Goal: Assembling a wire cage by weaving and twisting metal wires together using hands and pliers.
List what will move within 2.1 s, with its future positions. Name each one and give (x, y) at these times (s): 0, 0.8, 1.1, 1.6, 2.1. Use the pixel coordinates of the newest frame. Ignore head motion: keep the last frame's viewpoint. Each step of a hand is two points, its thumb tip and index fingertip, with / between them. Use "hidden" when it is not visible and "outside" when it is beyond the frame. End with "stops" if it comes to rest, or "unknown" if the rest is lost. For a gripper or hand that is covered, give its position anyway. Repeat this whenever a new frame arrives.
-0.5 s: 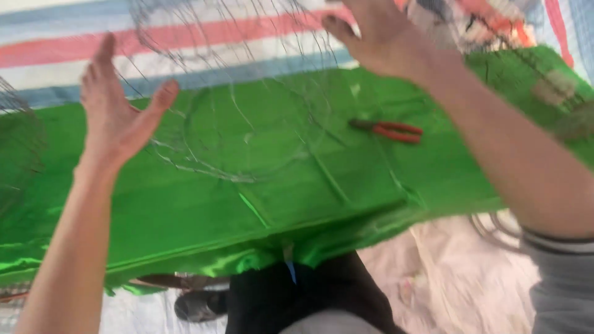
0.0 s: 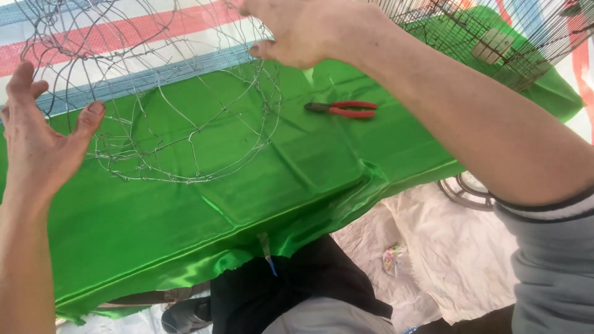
woven silver wire cage: (156, 82) (147, 75) (149, 75) stops
left hand: (100, 106)/(25, 66) (80, 112)/(8, 71) (85, 115)/(15, 76) (90, 117)/(27, 77) (93, 126)/(33, 83)
right hand: (248, 53)/(239, 2) (243, 75)/(231, 40) (247, 73)/(237, 39) (260, 69)/(260, 48) (237, 73)/(219, 34)

